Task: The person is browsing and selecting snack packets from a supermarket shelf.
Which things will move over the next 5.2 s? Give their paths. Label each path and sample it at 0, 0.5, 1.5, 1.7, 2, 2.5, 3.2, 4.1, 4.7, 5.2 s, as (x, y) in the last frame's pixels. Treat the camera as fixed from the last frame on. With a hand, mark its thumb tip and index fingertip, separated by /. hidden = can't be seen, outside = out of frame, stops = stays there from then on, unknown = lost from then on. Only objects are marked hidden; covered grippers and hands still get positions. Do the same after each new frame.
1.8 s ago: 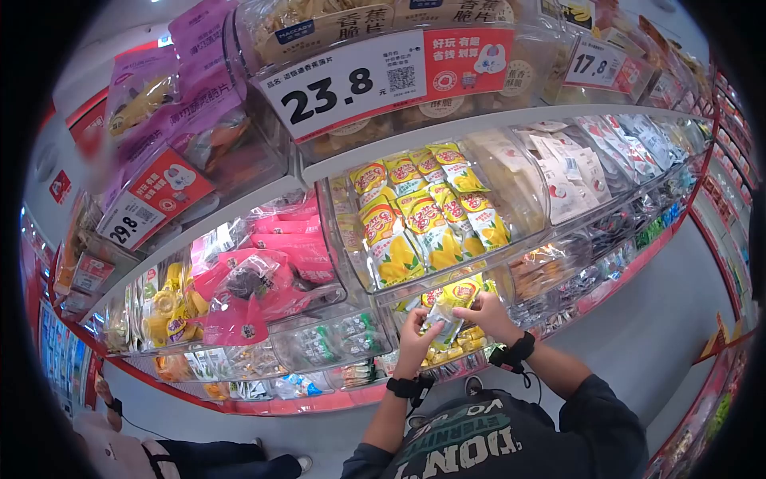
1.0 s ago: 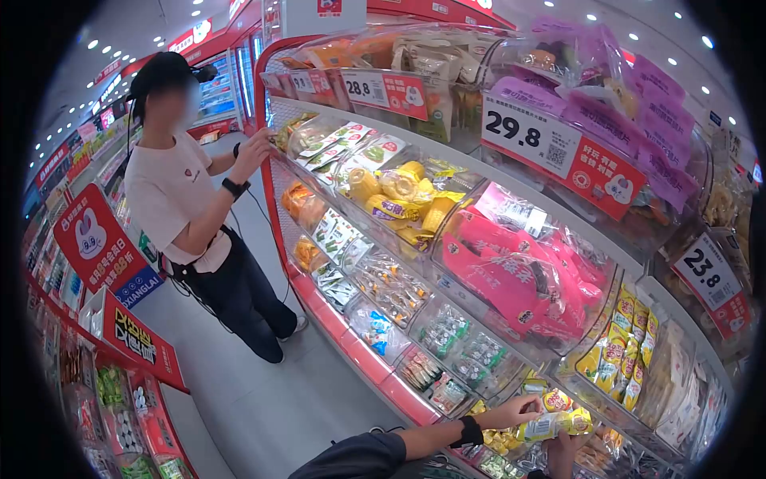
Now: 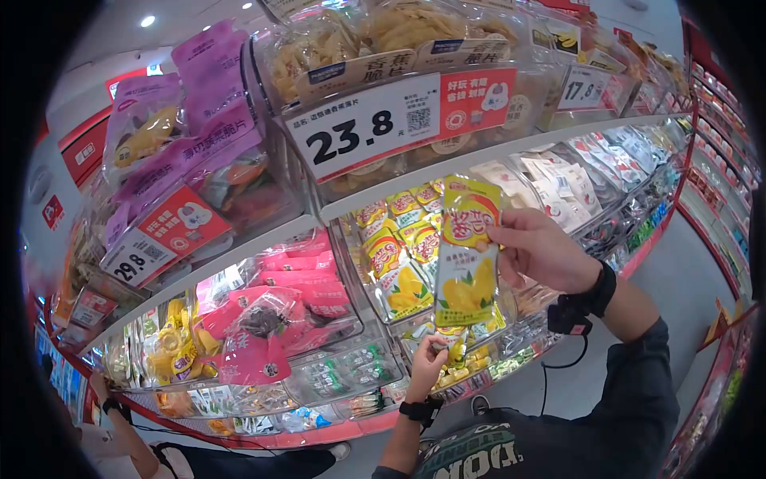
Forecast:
yellow dried mango packet: (467, 251) (441, 227) (435, 254) stops
yellow dried mango packet: hidden hidden (460, 337) (471, 344) (502, 254) (483, 211) (483, 211) (485, 235) stops
left hand: (447, 350)/(444, 343) (442, 353)/(442, 344) (441, 360)/(445, 355) (444, 361)/(451, 357) (451, 349)/(450, 324) (453, 345)/(448, 323) (453, 346)/(449, 323) (449, 349)/(448, 343) (442, 348)/(446, 339) (478, 360)/(482, 348)
right hand: (495, 227)/(481, 234) (449, 203)/(445, 194) (465, 345)/(467, 339) (485, 355)/(484, 338) (515, 232)/(498, 237) (494, 196)/(493, 192) (500, 252)/(498, 242) (509, 355)/(504, 348) (491, 331)/(492, 324) (485, 333)/(482, 322)

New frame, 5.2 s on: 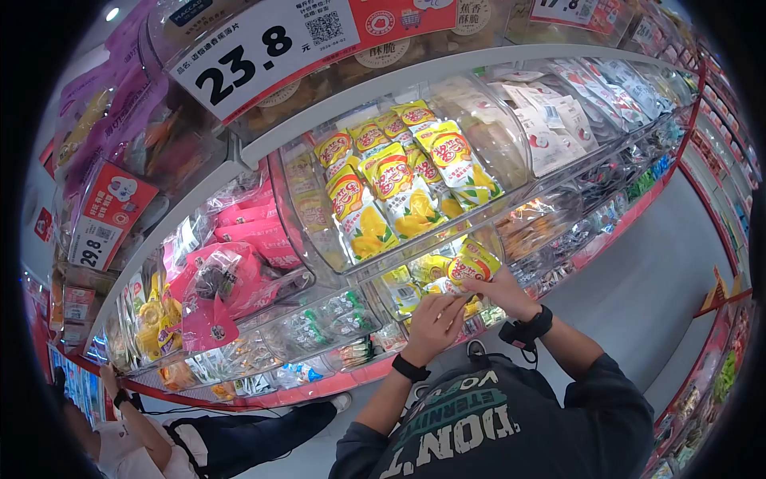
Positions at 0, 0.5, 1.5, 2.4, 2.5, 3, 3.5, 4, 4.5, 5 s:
yellow dried mango packet: (469, 268) (524, 264) (341, 164) stops
yellow dried mango packet: hidden hidden hidden (460, 302) (458, 301) (459, 313) (393, 122) (382, 140) (383, 145) (381, 146)
left hand: (458, 311)/(462, 297) (432, 283)/(438, 260) (430, 283)/(430, 267) (431, 299)/(438, 281) (428, 295)/(437, 273) (410, 295)/(426, 286) (429, 288)/(421, 267) (423, 284)/(410, 266) stops
right hand: (466, 281)/(463, 267) (536, 248)/(520, 234) (329, 149)/(342, 143) (482, 301)/(474, 283) (482, 302)/(476, 290) (485, 320)/(487, 305) (399, 107)/(401, 120) (371, 136)/(394, 147) (386, 148)/(408, 146) (384, 151)/(408, 150)

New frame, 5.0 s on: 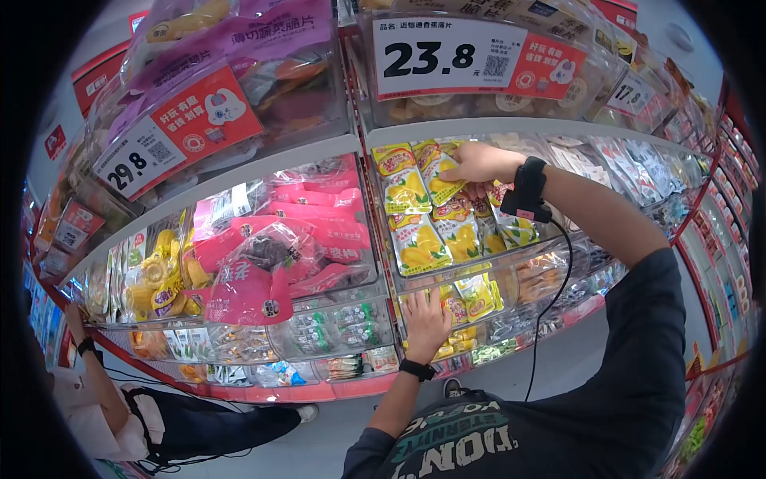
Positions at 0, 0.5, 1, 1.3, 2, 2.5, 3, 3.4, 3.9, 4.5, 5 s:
yellow dried mango packet: hidden hidden hidden hidden hidden (461, 309) (463, 299) (492, 314) (468, 173) (472, 162) (468, 162)
left hand: (445, 308)/(437, 289) (445, 308)/(436, 289) (444, 308)/(435, 290) (442, 307)/(432, 288) (446, 308)/(432, 283) (454, 327)/(453, 315) (462, 320)/(452, 312) (467, 328)/(458, 313) (459, 319)/(454, 307) (452, 315)/(445, 300) (445, 309)/(431, 287)
right hand: (447, 178)/(467, 183) (455, 176)/(479, 185) (455, 185)/(478, 194) (464, 182)/(474, 181) (461, 299)/(480, 278) (490, 317)/(480, 307) (474, 307)/(468, 298) (510, 328)/(504, 308) (484, 162)/(476, 164) (473, 158)/(476, 145) (471, 316)/(467, 297)

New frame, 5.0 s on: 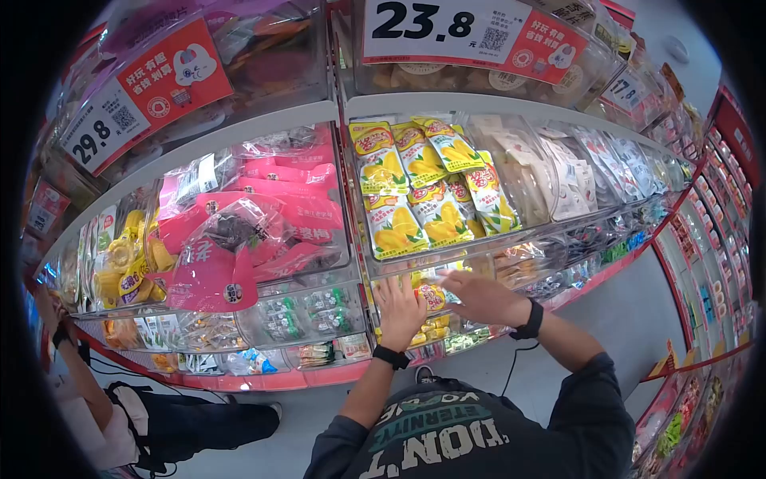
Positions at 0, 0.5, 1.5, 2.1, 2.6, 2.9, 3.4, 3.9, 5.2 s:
yellow dried mango packet: hidden hidden (438, 319) (484, 298) (498, 188) (441, 177) (433, 202) stops
yellow dried mango packet: hidden hidden (396, 302) (401, 303) (409, 301) (409, 300) (410, 298) (434, 327) (492, 180)
left hand: (420, 296)/(405, 273) (420, 297)/(408, 275) (415, 314)/(414, 303) (414, 299)/(406, 290) (420, 305)/(410, 297) (419, 305)/(408, 298) (423, 306)/(411, 296) (431, 322)/(432, 314) (422, 296)/(412, 276)
right hand: (447, 304)/(444, 284) (424, 255)/(423, 246) (450, 332)/(436, 307) (492, 301)/(485, 287) (533, 174)/(506, 172) (455, 176)/(450, 167) (507, 254)/(498, 243) (450, 332)/(458, 331) (513, 172)/(503, 182)

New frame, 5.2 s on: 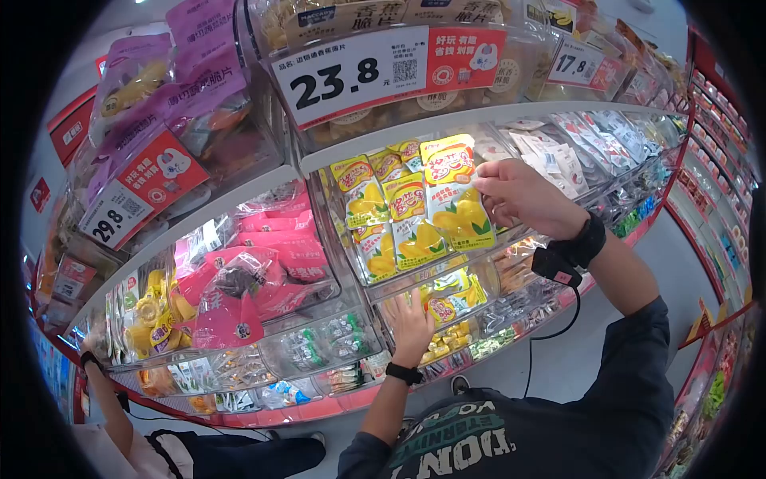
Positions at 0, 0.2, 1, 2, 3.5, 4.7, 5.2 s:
yellow dried mango packet: (456, 193) (449, 188) (440, 210) stops
yellow dried mango packet: hidden hidden hidden (529, 233) (380, 238) stops
yellow dried mango packet: hidden hidden hidden hidden (448, 317) (442, 335) (462, 291)
left hand: (429, 310)/(415, 293) (428, 310)/(411, 293) (406, 330)/(405, 298) (450, 295)/(450, 279) (443, 349)/(432, 330) (451, 354)/(452, 338) (442, 339)/(441, 329)
right hand: (474, 181)/(469, 192) (461, 187)/(467, 191) (475, 343)/(464, 332) (541, 218)/(521, 211) (456, 322)/(456, 319) (456, 328)/(467, 328) (475, 302)/(476, 309)

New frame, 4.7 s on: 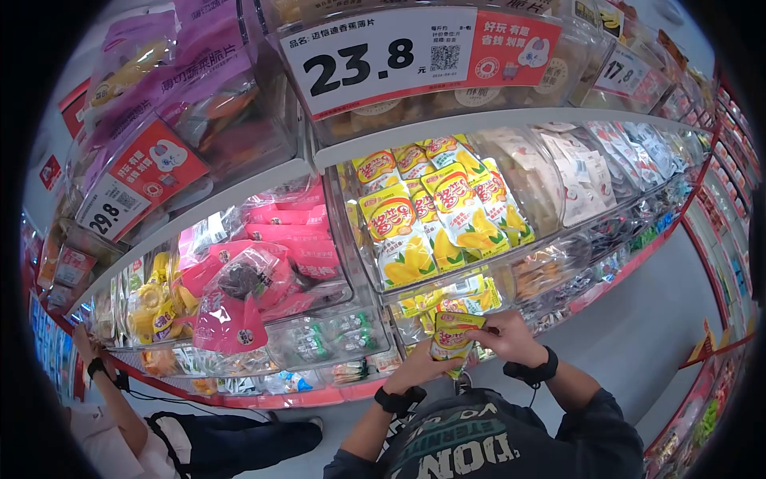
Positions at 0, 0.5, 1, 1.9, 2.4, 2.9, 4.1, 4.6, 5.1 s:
yellow dried mango packet: (454, 341) (483, 308) (389, 175) (374, 174) stops
yellow dried mango packet: hidden hidden hidden (447, 305) (440, 300) (508, 311) (417, 169) stops
yellow dried mango packet: hidden hidden hidden hidden hidden hidden (451, 309) (432, 331) (467, 337)
left hand: (460, 361)/(463, 343) (453, 345)/(453, 334) (443, 321)/(436, 306) (442, 320)/(437, 306) (437, 315)/(418, 294) (433, 304)/(418, 303) (441, 320)/(424, 293) (444, 372)/(439, 332) (416, 350)/(405, 329)
right hand: (469, 337)/(480, 337) (496, 321)/(495, 327) (392, 147)/(401, 156) (461, 311)/(454, 294) (462, 304)/(456, 287) (533, 317)/(513, 293) (502, 387)/(473, 370) (452, 331)/(443, 317) (479, 334)/(485, 331)

